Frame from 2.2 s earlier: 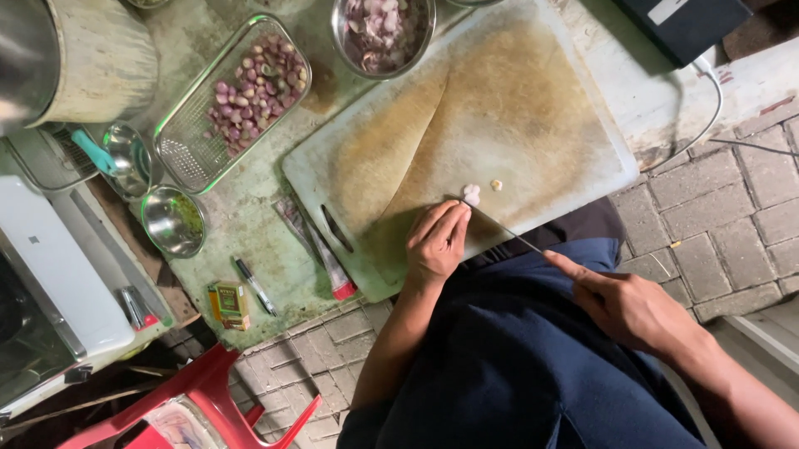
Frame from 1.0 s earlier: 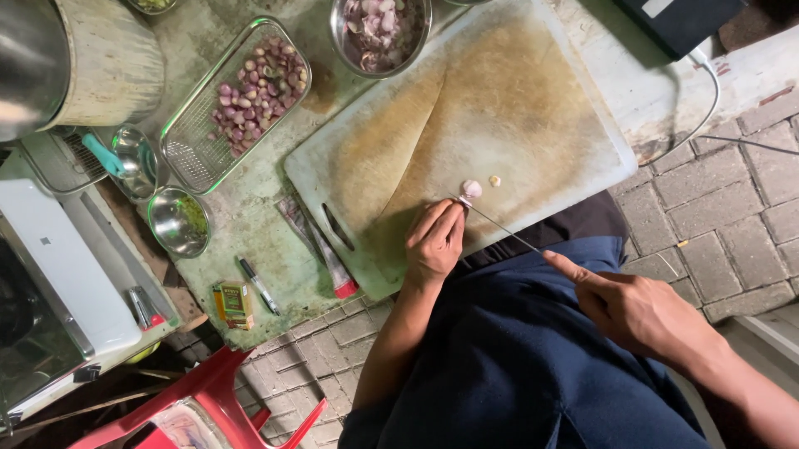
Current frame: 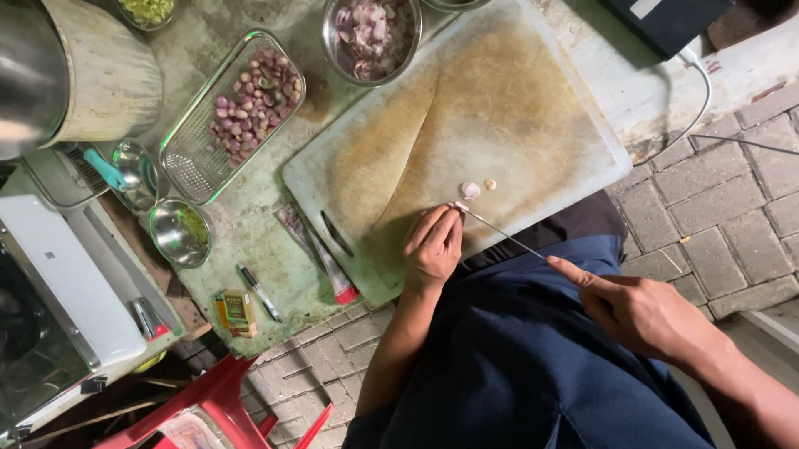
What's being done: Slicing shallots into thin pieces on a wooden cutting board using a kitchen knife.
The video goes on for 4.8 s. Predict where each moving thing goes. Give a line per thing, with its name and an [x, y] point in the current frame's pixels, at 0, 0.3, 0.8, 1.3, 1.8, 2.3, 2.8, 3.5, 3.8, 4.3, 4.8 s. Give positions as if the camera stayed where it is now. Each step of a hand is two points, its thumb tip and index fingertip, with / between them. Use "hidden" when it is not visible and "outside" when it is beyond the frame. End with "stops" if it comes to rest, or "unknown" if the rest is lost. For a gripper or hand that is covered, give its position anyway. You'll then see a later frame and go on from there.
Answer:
kitchen knife with black handle: [524, 246] [518, 243] [501, 229] [534, 233] [525, 244] [514, 239] [499, 230] [529, 242] [524, 241] [519, 240] [505, 232]
right hand: [588, 298]/[553, 258] [584, 293]/[545, 254] [567, 276]/[528, 239] [597, 283]/[562, 244] [588, 292]/[551, 256] [574, 288]/[540, 254] [565, 278]/[528, 240] [591, 289]/[556, 250] [585, 289]/[552, 248] [582, 287]/[546, 249] [565, 279]/[531, 240]

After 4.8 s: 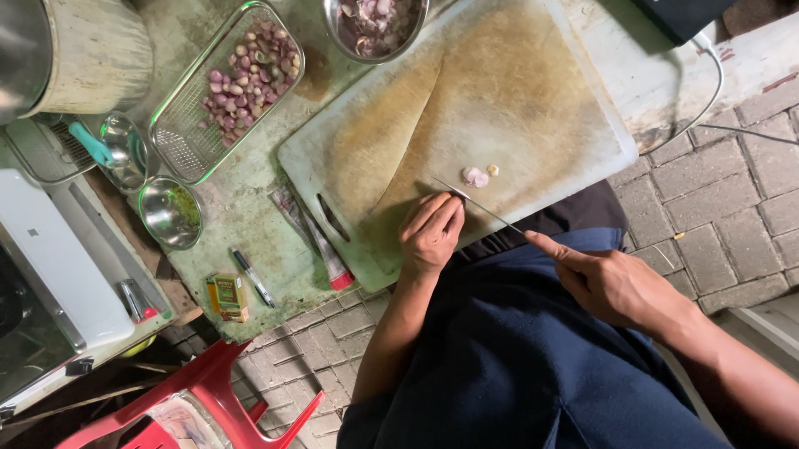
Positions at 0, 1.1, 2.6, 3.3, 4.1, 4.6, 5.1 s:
kitchen knife with black handle: [504, 222] [523, 232] [495, 218] [523, 225] [516, 225] [496, 229] [481, 221]
right hand: [563, 270]/[530, 230] [586, 281]/[550, 241] [561, 260]/[521, 224] [582, 271]/[550, 228] [564, 257]/[532, 221] [556, 282]/[523, 240] [544, 262]/[510, 226]

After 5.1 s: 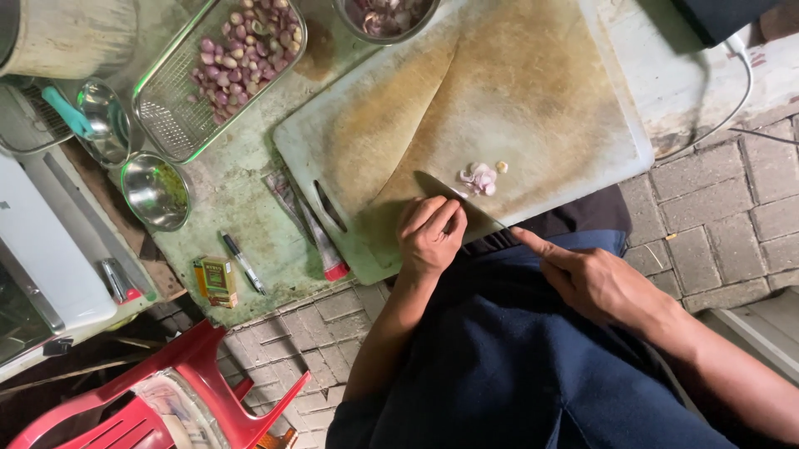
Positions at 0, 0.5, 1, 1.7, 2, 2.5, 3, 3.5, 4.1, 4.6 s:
kitchen knife with black handle: [487, 221] [537, 214] [607, 228] [523, 218] [510, 219] [441, 151] [518, 162] [548, 91] [479, 46] [572, 66]
peeled purple shallot: [462, 196] [467, 191] [480, 183] hidden hidden hidden hidden hidden hidden hidden
left hand: [452, 198]/[458, 201] [450, 196]/[451, 186] [494, 218]/[487, 179] [488, 163]/[463, 124] [479, 153]/[450, 118] [348, 103]/[311, 60] outside outside [451, 18]/outside outside
right hand: [549, 267]/[517, 228] [583, 262]/[556, 231] [668, 274]/[636, 256] [547, 246]/[527, 214] [512, 241]/[503, 211] [482, 223]/[468, 180] [538, 217]/[525, 167] [566, 159]/[554, 109] [532, 87]/[497, 52] [581, 147]/[583, 85]

